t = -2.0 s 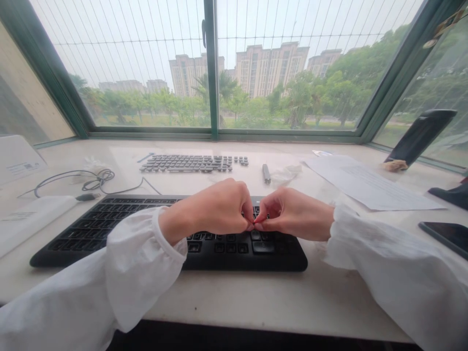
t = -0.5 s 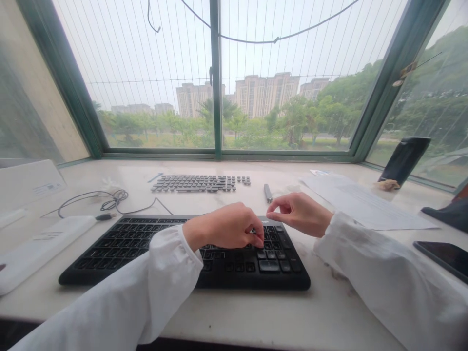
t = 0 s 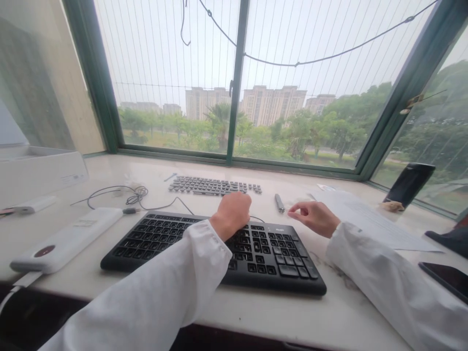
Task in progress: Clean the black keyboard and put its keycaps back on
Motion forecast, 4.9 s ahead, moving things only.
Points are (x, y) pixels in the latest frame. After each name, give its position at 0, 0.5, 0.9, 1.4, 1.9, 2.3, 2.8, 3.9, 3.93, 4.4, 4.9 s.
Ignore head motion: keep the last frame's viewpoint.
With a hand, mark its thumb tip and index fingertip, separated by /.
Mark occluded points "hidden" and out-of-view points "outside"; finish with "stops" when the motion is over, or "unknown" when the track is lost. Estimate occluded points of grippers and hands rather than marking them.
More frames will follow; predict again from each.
small black keycap: (254, 191) (254, 191) (258, 191) (264, 191) (284, 228) (285, 249) stops
left hand: (248, 210)/(246, 210) (249, 210)/(246, 208) (249, 206)/(247, 207) (252, 204)/(248, 205) (280, 218)/(270, 220) (291, 246)/(279, 244) (293, 250)/(282, 248) (292, 254)/(284, 253) stops
right hand: (289, 213)/(290, 216) (263, 192)/(264, 191) (258, 192)/(258, 190) (265, 195)/(267, 191) (286, 236)/(285, 228) (289, 257)/(284, 247) (292, 252)/(286, 249) (289, 255)/(288, 251) stops

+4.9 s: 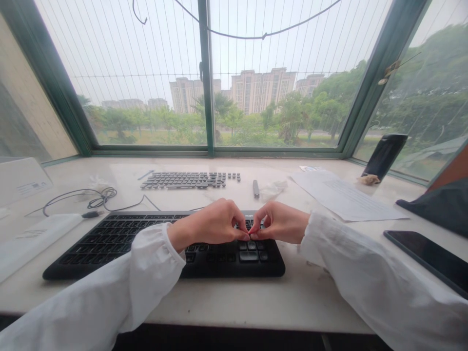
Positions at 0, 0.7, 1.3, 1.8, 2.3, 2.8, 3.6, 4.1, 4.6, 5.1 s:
small black keycap: (238, 179) (238, 179) (238, 179) (238, 179) (238, 179) (238, 179) (240, 178) (260, 215) (257, 234) (257, 234)
left hand: (251, 239)/(245, 239) (251, 233)/(252, 237) (247, 230)/(252, 237) (229, 203)/(228, 204) (224, 205)/(223, 205) (223, 202)/(222, 202) (224, 199)/(223, 199) (235, 204)/(235, 205) (240, 210)/(239, 213) (241, 212)/(240, 214)
right hand: (250, 241)/(254, 238) (254, 218)/(256, 219) (255, 213)/(257, 214) (261, 199)/(264, 202) (259, 194)/(265, 196) (241, 179)/(241, 177) (238, 179)/(242, 179) (260, 219)/(258, 216) (259, 240)/(258, 232) (258, 241)/(258, 233)

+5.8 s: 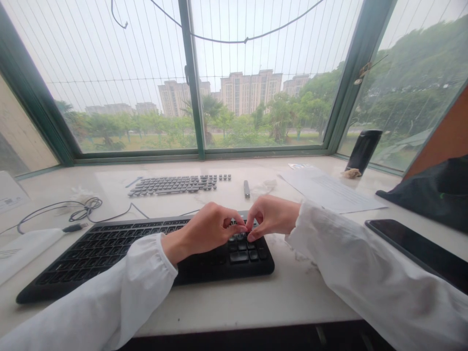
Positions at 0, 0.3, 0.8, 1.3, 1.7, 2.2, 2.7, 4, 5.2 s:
left hand: (242, 228)/(242, 231) (247, 234)/(245, 234) (250, 240)/(246, 239) (250, 236)/(247, 238) (249, 234)/(244, 240) stops
right hand: (249, 243)/(248, 233) (249, 240)/(249, 234) (252, 240)/(251, 233) (250, 237)/(251, 233) (251, 236)/(252, 233) (251, 239)/(251, 234) (252, 238)/(252, 236) (250, 233)/(251, 231) (252, 237)/(248, 231)

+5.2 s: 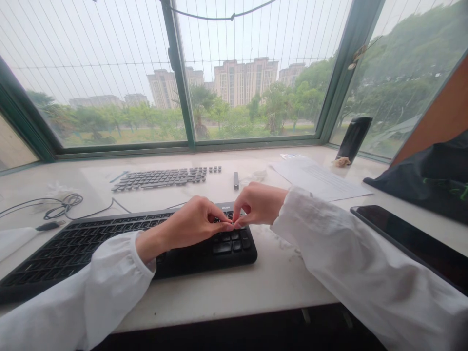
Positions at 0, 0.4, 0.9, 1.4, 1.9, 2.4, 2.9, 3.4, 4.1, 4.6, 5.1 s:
left hand: (233, 226)/(229, 232) (234, 227)/(228, 232) (236, 227)/(228, 231) (234, 224)/(228, 227) (235, 228)/(229, 227) (237, 229)/(230, 224) (229, 218)/(231, 223) (230, 220)/(231, 224) (224, 221)/(226, 224) (231, 223)/(234, 226) (194, 186)/(196, 188)
right hand: (236, 228)/(233, 222) (236, 228)/(233, 222) (237, 228)/(234, 223) (237, 228)/(239, 225) (235, 227)/(241, 223) (236, 227)/(239, 227) (236, 209)/(238, 209) (235, 208)/(238, 207) (235, 207)/(238, 207) (235, 203)/(239, 203) (243, 183)/(249, 186)

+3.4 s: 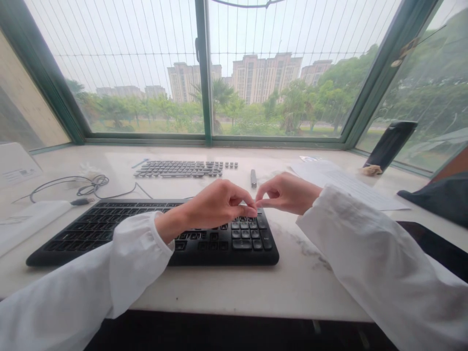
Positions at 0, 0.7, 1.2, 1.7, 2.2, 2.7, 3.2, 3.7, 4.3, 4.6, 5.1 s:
small black keycap: (236, 167) (236, 167) (236, 167) (236, 167) (236, 167) (236, 167) (237, 165) (250, 189) (251, 212) stops
left hand: (252, 218)/(253, 222) (246, 218)/(247, 221) (252, 221)/(254, 224) (215, 179)/(216, 181) (222, 180)/(216, 190) (215, 176)/(213, 184) (217, 177)/(213, 187) (221, 176)/(209, 193) (236, 182)/(220, 193) (241, 200)/(222, 211) (244, 205)/(231, 211)
right hand: (256, 205)/(258, 206) (255, 205)/(258, 205) (255, 201)/(258, 201) (263, 181)/(268, 185) (243, 169)/(245, 171) (236, 166)/(238, 165) (237, 166)/(239, 166) (250, 191)/(252, 191) (251, 217)/(250, 213) stops

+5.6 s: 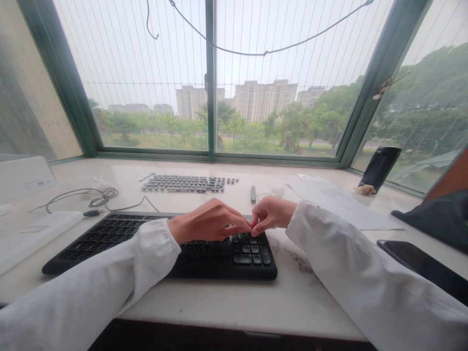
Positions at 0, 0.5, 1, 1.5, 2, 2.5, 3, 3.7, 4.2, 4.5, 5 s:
left hand: (243, 232)/(254, 234) (240, 233)/(255, 239) (237, 231)/(253, 236) (239, 230)/(253, 235) (240, 232)/(253, 237) (239, 235)/(252, 241) (239, 235)/(251, 238) (241, 237)/(251, 242) (243, 239)/(246, 244) (243, 243)/(236, 247) (244, 238)/(250, 245)

